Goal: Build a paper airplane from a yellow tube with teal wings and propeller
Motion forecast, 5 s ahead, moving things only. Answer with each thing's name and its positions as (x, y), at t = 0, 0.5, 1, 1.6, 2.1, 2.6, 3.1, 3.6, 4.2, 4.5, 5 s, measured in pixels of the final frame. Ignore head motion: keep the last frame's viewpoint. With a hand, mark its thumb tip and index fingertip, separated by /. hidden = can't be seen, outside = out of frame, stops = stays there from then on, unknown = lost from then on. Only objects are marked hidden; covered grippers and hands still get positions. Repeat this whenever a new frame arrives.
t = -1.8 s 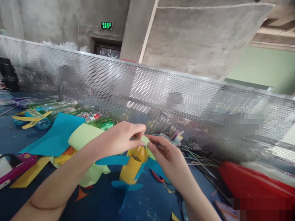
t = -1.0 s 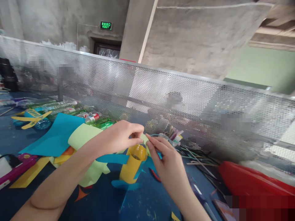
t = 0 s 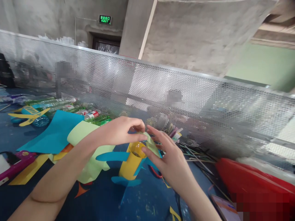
yellow bottle airplane with teal wings: (131, 164) (133, 163) (133, 130) (131, 133) (131, 138) stops
light green paper strip: (151, 145) (171, 138) (168, 139) (157, 156) (142, 181) (143, 189) (145, 190) stops
white marker pen: hidden hidden hidden hidden hidden (171, 160) (168, 159) (154, 164) (150, 164) (150, 164) (163, 157)
left hand: (147, 137)/(144, 135) (138, 156)/(151, 142) (135, 119)/(137, 113) (132, 137)/(136, 129) (126, 143)/(127, 137) outside/(148, 197) outside/(150, 199) (137, 173)/(137, 165) (142, 169)/(142, 175) (141, 169)/(142, 173) (144, 210)/(146, 193)
right hand: (145, 145)/(145, 127) (171, 131)/(164, 132) (169, 139)/(168, 140) (155, 151)/(157, 155) (143, 177)/(150, 182) (172, 159)/(170, 161) (170, 165)/(170, 168) (155, 156)/(156, 159) (142, 161)/(146, 164) (142, 160)/(147, 165) (162, 151)/(162, 154)

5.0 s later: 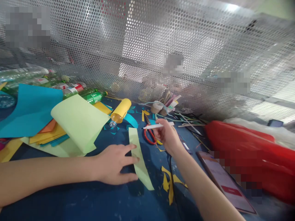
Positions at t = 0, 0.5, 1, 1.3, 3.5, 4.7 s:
white marker pen: (158, 126) (152, 145) (153, 151) stops
left hand: (137, 175)/(140, 160) (136, 189)/(143, 163) (137, 187)/(141, 163) (137, 186)/(142, 163) (148, 211)/(148, 194) (139, 188)/(144, 162)
right hand: (157, 120)/(157, 123) (144, 137)/(145, 143) (141, 141)/(148, 149) (142, 142)/(148, 148) (144, 139)/(150, 147) (145, 144)/(152, 150)

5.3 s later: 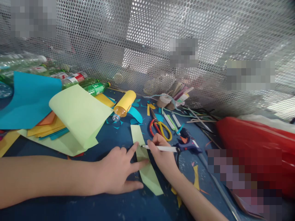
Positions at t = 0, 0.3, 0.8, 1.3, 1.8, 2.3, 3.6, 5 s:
white marker pen: (160, 148) (159, 148) (157, 149) (157, 148) (158, 148) (162, 146) (170, 142) (156, 147)
left hand: (143, 186)/(149, 159) (143, 185)/(149, 159) (144, 186)/(149, 159) (144, 186)/(149, 160) (144, 186)/(148, 160) (144, 186)/(148, 161) (145, 191)/(145, 165) (147, 192)/(147, 159)
right hand: (149, 140)/(157, 147) (148, 140)/(155, 147) (145, 140)/(152, 147) (142, 143)/(151, 149) (145, 145)/(153, 149) (151, 143)/(158, 147) (159, 130)/(160, 138) (146, 139)/(154, 146)

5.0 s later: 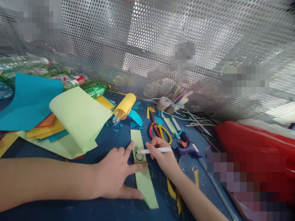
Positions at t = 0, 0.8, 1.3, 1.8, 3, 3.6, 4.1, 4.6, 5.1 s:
white marker pen: (155, 150) (154, 149) (154, 148) (153, 145) (153, 142) (155, 143) (158, 145) (159, 147) (165, 145)
left hand: (146, 198)/(147, 162) (146, 198)/(147, 163) (146, 198)/(147, 163) (146, 197)/(147, 162) (145, 197)/(147, 162) (145, 197)/(147, 162) (145, 197)/(147, 162) (145, 198)/(146, 162) (142, 216)/(148, 176)

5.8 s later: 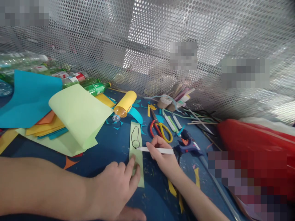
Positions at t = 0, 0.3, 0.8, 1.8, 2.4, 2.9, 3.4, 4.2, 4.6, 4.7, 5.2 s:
white marker pen: (157, 150) (155, 150) (154, 150) (151, 157) (156, 155) (160, 147) (159, 147) (158, 151) (157, 156) stops
left hand: (146, 218)/(139, 167) (147, 218)/(139, 168) (146, 218)/(135, 173) outside/(134, 187) (138, 219)/(132, 189) (138, 218)/(133, 189) (137, 220)/(133, 189) (138, 220)/(133, 189) (138, 219)/(132, 189) (138, 220)/(132, 189) (138, 217)/(132, 189)
right hand: (147, 141)/(154, 149) (144, 143)/(152, 150) (143, 144)/(150, 150) (139, 154)/(148, 157) (146, 148)/(154, 153) (152, 139)/(159, 148) (151, 140)/(158, 148) (149, 147)/(157, 152) (147, 151)/(155, 155) (146, 153)/(155, 156) (144, 153)/(154, 156)

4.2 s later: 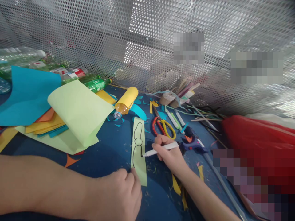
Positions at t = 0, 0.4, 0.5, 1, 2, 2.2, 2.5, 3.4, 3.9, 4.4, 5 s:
white marker pen: (161, 149) (160, 153) (159, 154) (158, 155) (156, 157) (157, 157) (157, 156) (158, 133) (160, 138) (156, 138) (151, 140)
black marker cap: hidden hidden hidden hidden hidden hidden hidden (129, 130) (133, 134) (134, 135) (132, 141)
left hand: (141, 218)/(135, 187) (141, 218)/(135, 187) (141, 218)/(135, 187) (141, 216)/(134, 187) (144, 218)/(135, 187) (143, 220)/(134, 188) (144, 220)/(134, 188) (132, 132)/(136, 125) (134, 136)/(140, 133) (136, 138)/(140, 133) (135, 142)/(136, 143)
right hand: (151, 144)/(160, 150) (149, 149)/(158, 153) (148, 151)/(158, 154) (147, 150)/(157, 154) (145, 154)/(154, 158) (147, 154)/(155, 158) (147, 152)/(157, 156) (164, 131)/(166, 136) (162, 133)/(166, 140) (155, 135)/(155, 136) (150, 138)/(146, 138)

